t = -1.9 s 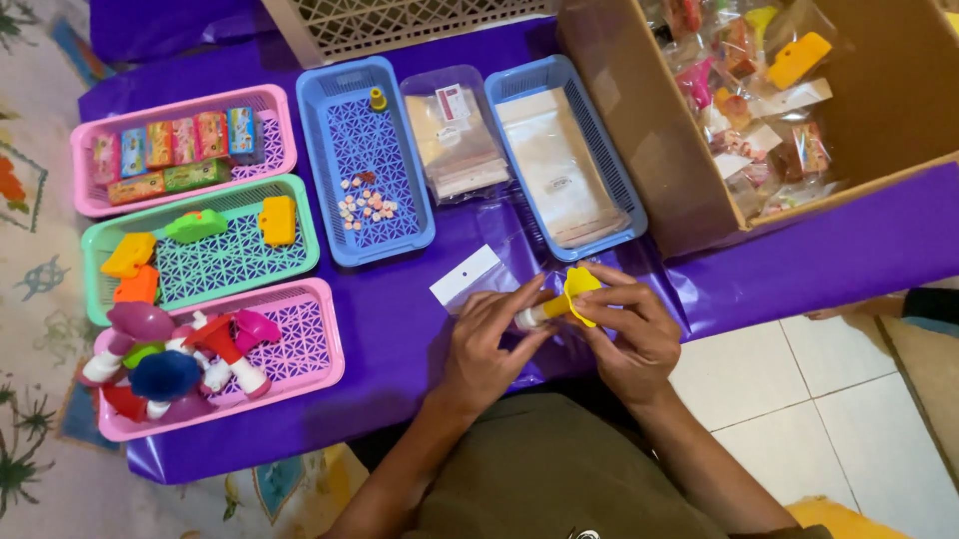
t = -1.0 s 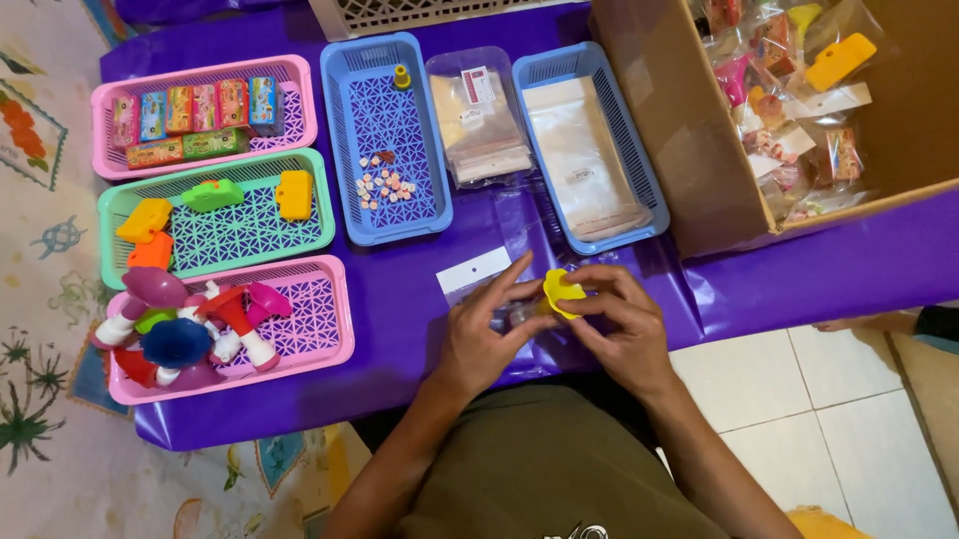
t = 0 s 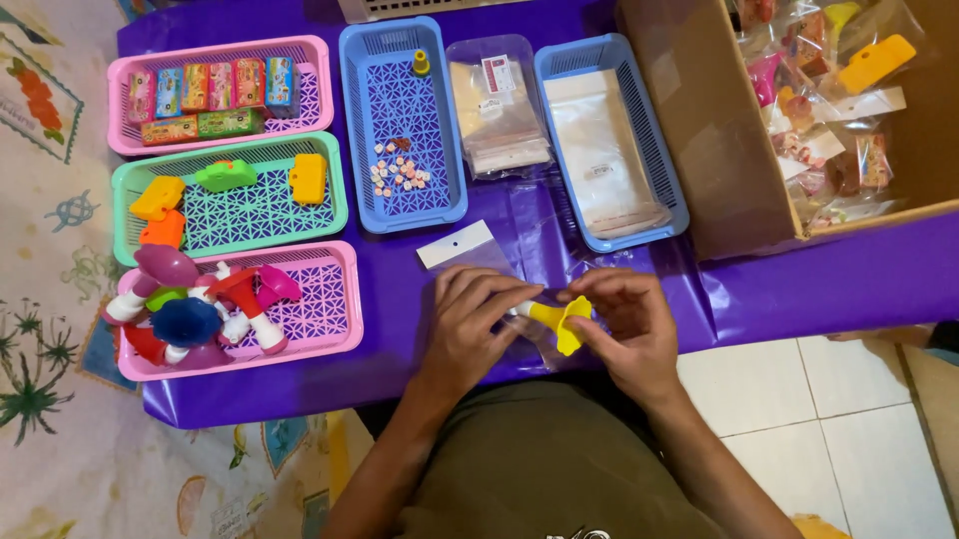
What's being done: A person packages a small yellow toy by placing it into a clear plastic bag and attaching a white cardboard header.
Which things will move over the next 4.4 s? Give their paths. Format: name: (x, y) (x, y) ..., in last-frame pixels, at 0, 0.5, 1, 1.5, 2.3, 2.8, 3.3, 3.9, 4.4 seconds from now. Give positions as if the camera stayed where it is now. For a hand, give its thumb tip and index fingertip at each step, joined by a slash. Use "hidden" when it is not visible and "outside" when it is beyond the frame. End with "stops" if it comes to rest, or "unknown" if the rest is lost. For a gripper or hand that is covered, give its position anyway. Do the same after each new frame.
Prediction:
yellow toy trumpet: (554, 317) (554, 298) (520, 317) (536, 303) (520, 314) (524, 314) (522, 316) (526, 306) (527, 298)
clear plastic bag with white header: (498, 290) (512, 271) (500, 276) (512, 273) (485, 272) (490, 278) (496, 287) (503, 275) (499, 276)
left hand: (534, 307)/(539, 290) (468, 283)/(449, 260) (487, 259)/(509, 231) (541, 300)/(550, 261) (519, 279)/(521, 242) (531, 302)/(546, 265) (491, 265)/(509, 234) (504, 272)/(541, 246) (534, 303)/(559, 313)
right hand: (569, 321)/(594, 294) (566, 314)/(577, 306) (539, 327)/(542, 330) (545, 311)/(552, 306) (523, 324)/(530, 323) (525, 326)/(527, 303) (524, 318)/(521, 308) (530, 314)/(537, 305) (525, 294)/(537, 287)

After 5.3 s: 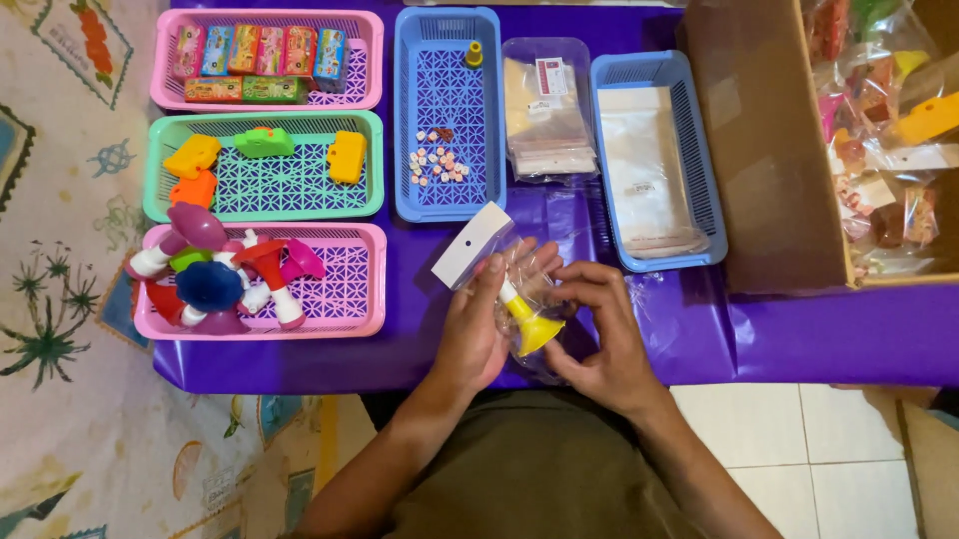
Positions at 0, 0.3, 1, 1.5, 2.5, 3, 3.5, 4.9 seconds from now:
yellow toy trumpet: (520, 310) (509, 313) (499, 315) (502, 308) (505, 307) (509, 307) (514, 303) (509, 279)
clear plastic bag with white header: (508, 292) (499, 289) (490, 290) (485, 283) (485, 281) (489, 284) (493, 279) (487, 267)
left hand: (498, 260)/(531, 240) (489, 261)/(525, 241) (498, 269)/(522, 248) (483, 256)/(510, 240) (480, 254)/(507, 234) (477, 254)/(507, 232) (478, 254)/(507, 222) (456, 241)/(485, 208)
right hand: (538, 330)/(552, 289) (541, 334)/(549, 321) (537, 334)/(538, 325) (549, 324)/(552, 316) (549, 329)/(553, 329) (548, 315)/(561, 316) (553, 306)/(566, 305) (530, 321)/(538, 309)

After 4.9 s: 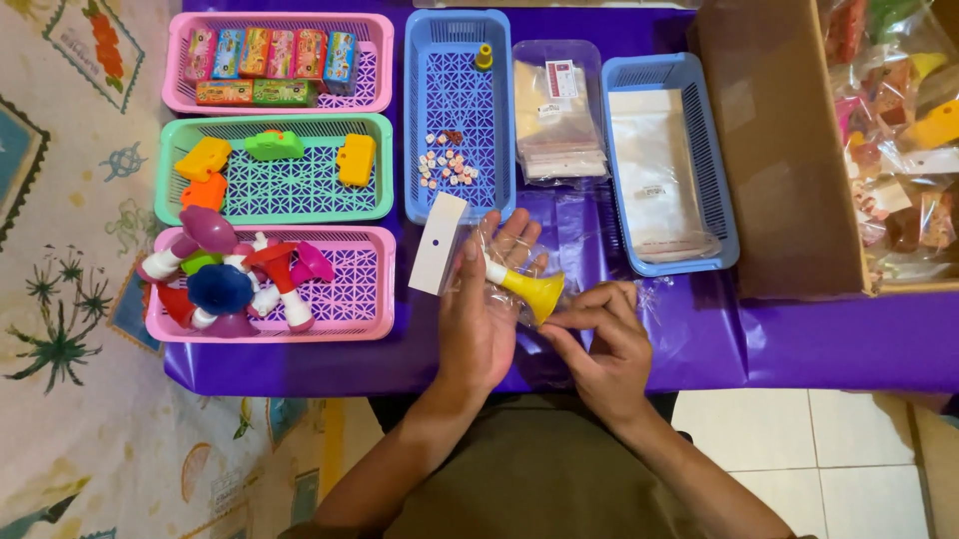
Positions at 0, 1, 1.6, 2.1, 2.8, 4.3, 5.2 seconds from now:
yellow toy trumpet: (520, 284) (521, 287) (527, 293) (531, 291) (508, 273) (573, 298) (558, 314)
clear plastic bag with white header: (498, 273) (502, 276) (512, 278) (516, 280) (504, 273) (551, 291) (573, 305)
left hand: (467, 246)/(495, 213) (467, 251)/(499, 213) (509, 260)/(537, 234) (521, 268)/(540, 239) (522, 266)/(521, 230) (520, 331)/(521, 347) (540, 299)/(542, 287)
right hand: (541, 326)/(548, 314) (546, 341)/(559, 307) (515, 349)/(522, 299) (538, 341)/(540, 301) (565, 335)/(560, 320) (597, 318)/(598, 312) (638, 289)/(652, 241)

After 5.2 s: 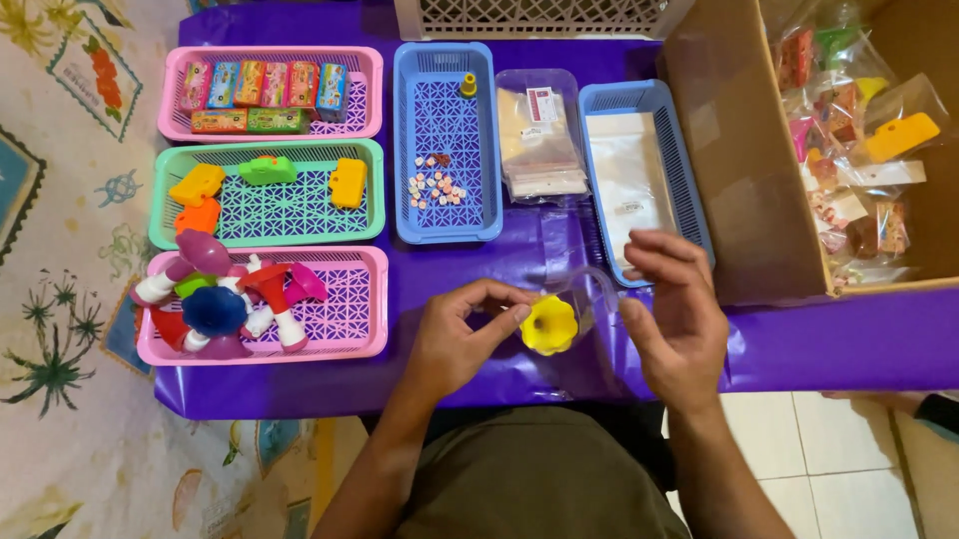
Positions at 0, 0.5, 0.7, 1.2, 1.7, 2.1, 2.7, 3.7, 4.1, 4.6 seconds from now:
yellow toy trumpet: (547, 323) (540, 318) (548, 316) (548, 323) (543, 326) (546, 336) (540, 346) (541, 352) (537, 355) (533, 352)
clear plastic bag with white header: (560, 314) (546, 309) (551, 305) (551, 311) (548, 313) (546, 328) (546, 352) (534, 357) stops
left hand: (529, 310)/(531, 298) (519, 300)/(522, 293) (513, 296)/(519, 293) (529, 299)/(526, 296) (521, 299)/(521, 299) (518, 308)/(517, 302) (532, 320)/(539, 316) (532, 314)/(539, 302) (529, 321)/(532, 306) (515, 321)/(518, 314)
right hand: (620, 296)/(631, 251) (575, 321)/(580, 320) (593, 313)/(594, 318) (589, 316)/(593, 320) (586, 319)/(594, 316) (594, 319)/(601, 327) (568, 348)/(580, 315) (573, 318)/(571, 325) (559, 323)/(561, 325) (571, 315)/(559, 326)

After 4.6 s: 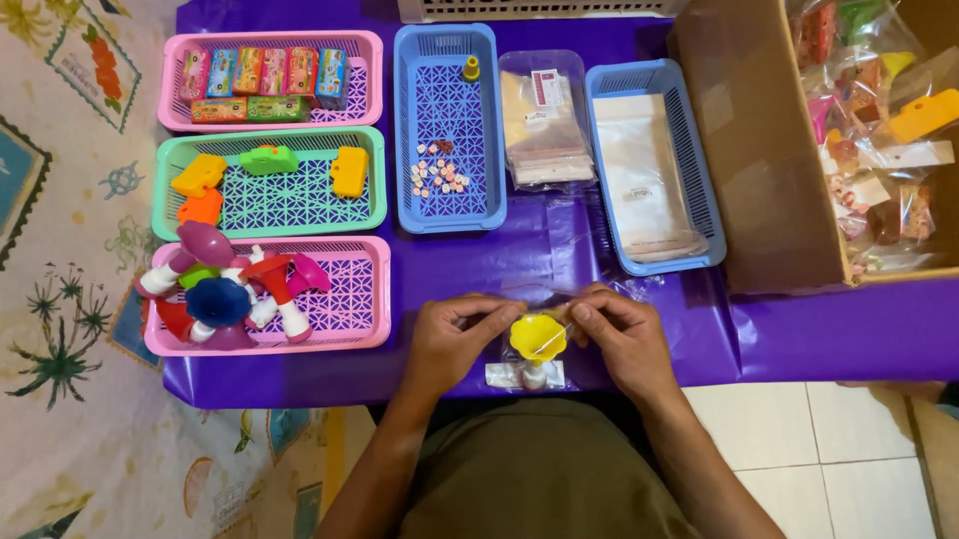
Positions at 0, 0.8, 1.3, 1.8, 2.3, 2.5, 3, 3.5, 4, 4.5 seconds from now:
yellow toy trumpet: (536, 343) (534, 344) (543, 341) (552, 344) (550, 341) (526, 335) (509, 316) (509, 343) (500, 337) (508, 327)
clear plastic bag with white header: (532, 343) (532, 338) (538, 330) (539, 340) (547, 333) (532, 323) (515, 317) (520, 346) (508, 340) (509, 329)
left hand: (518, 311)/(521, 304) (506, 318)/(507, 291) (521, 348)/(520, 326) (528, 350)/(527, 329) (536, 364)/(531, 284) (539, 324)/(541, 289) (495, 290)/(489, 259) (504, 317)/(506, 295) (465, 298)/(474, 288) (458, 293)/(457, 252)
right hand: (575, 305)/(563, 316) (577, 306)/(570, 311) (606, 304)/(581, 287) (546, 307)/(550, 305) (551, 310)/(555, 309) (593, 248)/(549, 240) (528, 340)/(531, 323) (539, 351)/(535, 328) (545, 337)/(542, 326) (564, 336)/(563, 330)

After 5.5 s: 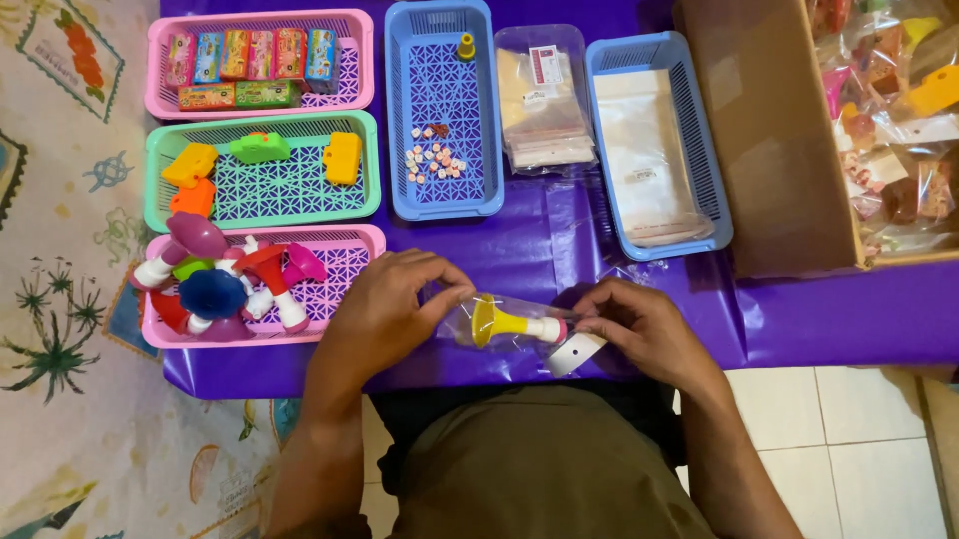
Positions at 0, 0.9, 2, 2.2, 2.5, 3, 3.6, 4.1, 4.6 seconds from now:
yellow toy trumpet: (511, 323) (519, 350) (542, 310) (548, 315) (550, 314) (551, 317) (547, 328) (543, 345) (543, 338)
clear plastic bag with white header: (520, 326) (525, 343) (542, 301) (544, 306) (548, 305) (551, 309) (544, 321) (540, 337) (535, 338)
left hand: (469, 295)/(470, 290) (561, 301)/(574, 247) (505, 298)/(501, 253) (508, 301)/(509, 260) (529, 304)/(520, 290) (524, 305)/(516, 311) (538, 311)/(530, 307) (531, 308)/(533, 304) (513, 293)/(520, 287)
right hand: (578, 328)/(574, 314) (538, 345)/(544, 320) (584, 297)/(586, 300) (590, 297)/(592, 303) (590, 300)/(592, 304) (594, 300)/(593, 303) (582, 306)/(583, 308) (585, 309)/(580, 307) (574, 308)/(569, 312)

